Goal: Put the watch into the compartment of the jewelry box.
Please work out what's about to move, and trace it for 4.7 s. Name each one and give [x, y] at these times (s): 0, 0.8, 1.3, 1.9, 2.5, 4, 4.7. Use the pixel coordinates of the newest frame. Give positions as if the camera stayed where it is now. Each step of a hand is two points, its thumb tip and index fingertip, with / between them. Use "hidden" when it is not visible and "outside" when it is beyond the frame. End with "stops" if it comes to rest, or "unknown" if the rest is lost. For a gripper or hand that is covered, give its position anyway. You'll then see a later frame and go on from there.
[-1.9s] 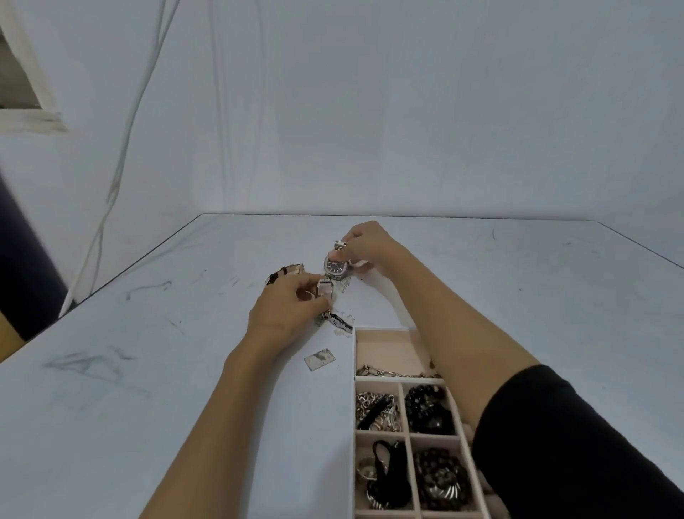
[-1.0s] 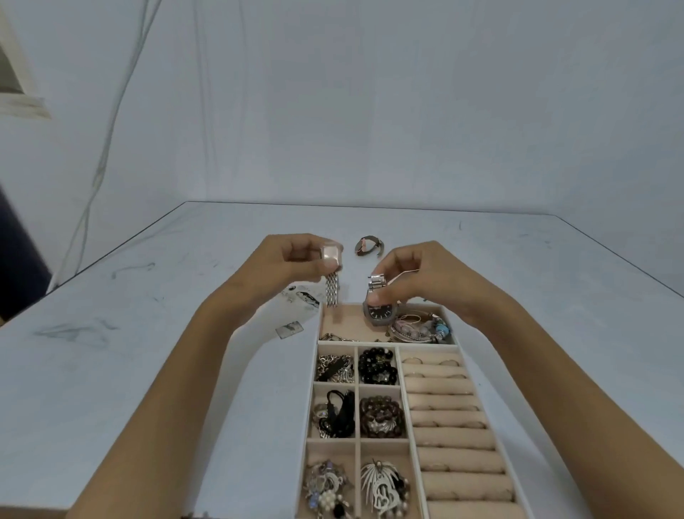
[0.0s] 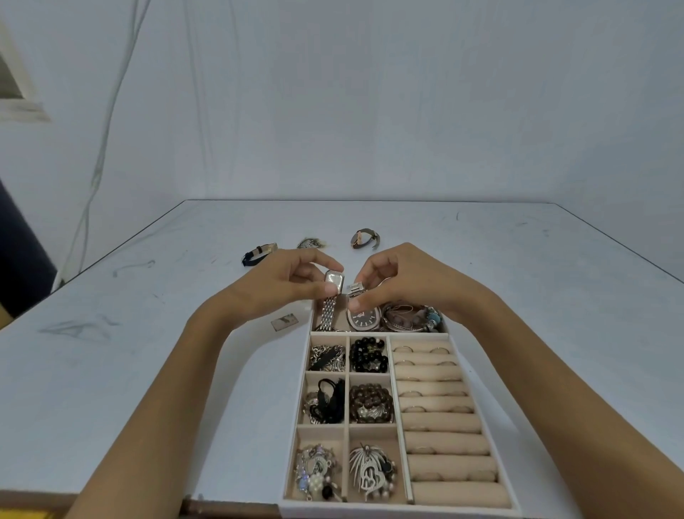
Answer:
small rectangular silver watch: [333, 285] [330, 304] [327, 311] stops
left hand: [335, 289]/[342, 271] [341, 313]/[339, 293] [336, 311]/[337, 298] [355, 315]/[359, 295] [367, 319]/[366, 310] [337, 305]/[347, 301] [273, 265]/[267, 246]
right hand: [348, 309]/[356, 293] [348, 308]/[357, 293] [346, 309]/[361, 300] [360, 294]/[381, 297] [362, 296]/[369, 289] [366, 267]/[378, 276] [371, 244]/[384, 239]

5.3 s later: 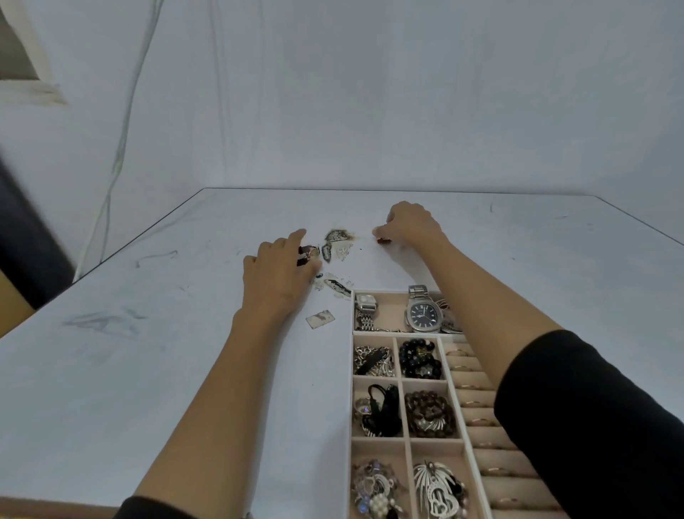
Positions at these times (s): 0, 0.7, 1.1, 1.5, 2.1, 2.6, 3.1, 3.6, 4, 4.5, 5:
gold watch with black strap: [310, 254] [313, 237] [343, 229] [338, 232] [341, 237] [345, 241] [346, 244] [350, 249] [351, 251] [386, 256] [399, 288]
rose-gold watch with brown strap: [382, 237] [391, 248] [392, 261] [394, 303] [400, 316] [397, 319] [400, 317] stops
left hand: [314, 254]/[302, 228] [313, 238]/[313, 237] [341, 232]/[342, 220] [334, 237]/[336, 227] [336, 240]/[337, 232] [337, 246]/[339, 237] [340, 249]/[341, 239] [345, 252]/[346, 243] [346, 254]/[347, 244] [377, 256]/[377, 245] [388, 294]/[389, 273]
right hand: [374, 230]/[388, 230] [392, 242]/[386, 229] [391, 257]/[392, 233] [387, 295]/[384, 274] [389, 302]/[386, 287] [394, 304]/[386, 291] [402, 293]/[383, 285] [406, 287]/[386, 288] [397, 289]/[389, 287] [392, 273]/[384, 273] [394, 273]/[390, 278]

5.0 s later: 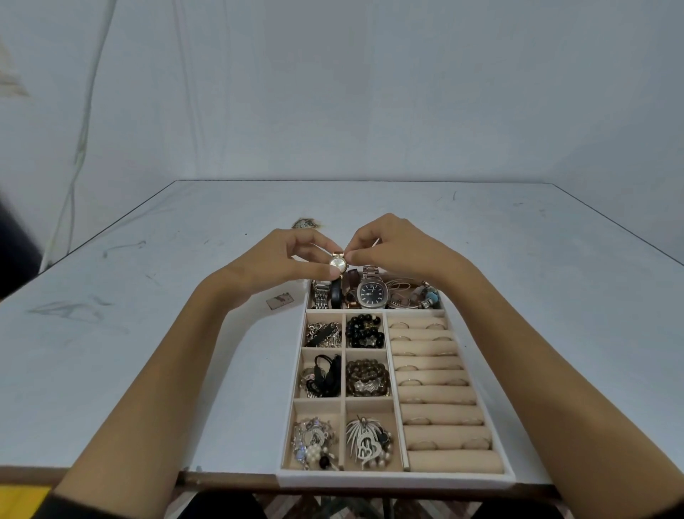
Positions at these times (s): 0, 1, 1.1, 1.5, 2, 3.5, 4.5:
gold watch with black strap: [338, 265] [314, 234] [320, 241] [335, 286] [336, 296] stops
left hand: [339, 275]/[342, 256] [318, 241]/[307, 225] [320, 245]/[310, 229] [330, 272]/[325, 265] [324, 283]/[328, 275] [297, 266]/[296, 245] [297, 267]/[295, 245]
right hand: [346, 255]/[343, 261] [330, 245]/[342, 257] [337, 225]/[347, 239] [329, 250]/[341, 263] [324, 269]/[337, 266] [325, 289]/[330, 265] [340, 240]/[339, 240]

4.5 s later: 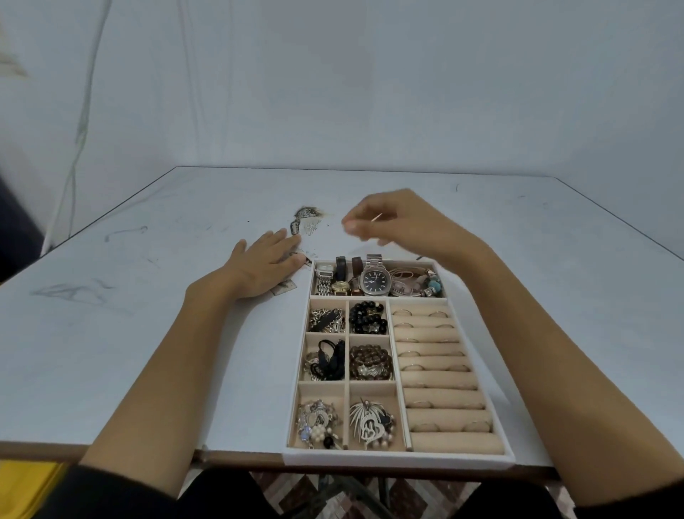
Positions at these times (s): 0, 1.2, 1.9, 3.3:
white compartmented jewelry box: [393, 350] [385, 346] [394, 355] [381, 212]
left hand: [299, 255]/[297, 233] [314, 259]/[318, 258] [319, 289]/[313, 250] [323, 164]/[335, 165]
right hand: [345, 227]/[343, 227] [431, 263]/[419, 269] [460, 284]/[434, 273] [423, 167]/[406, 185]

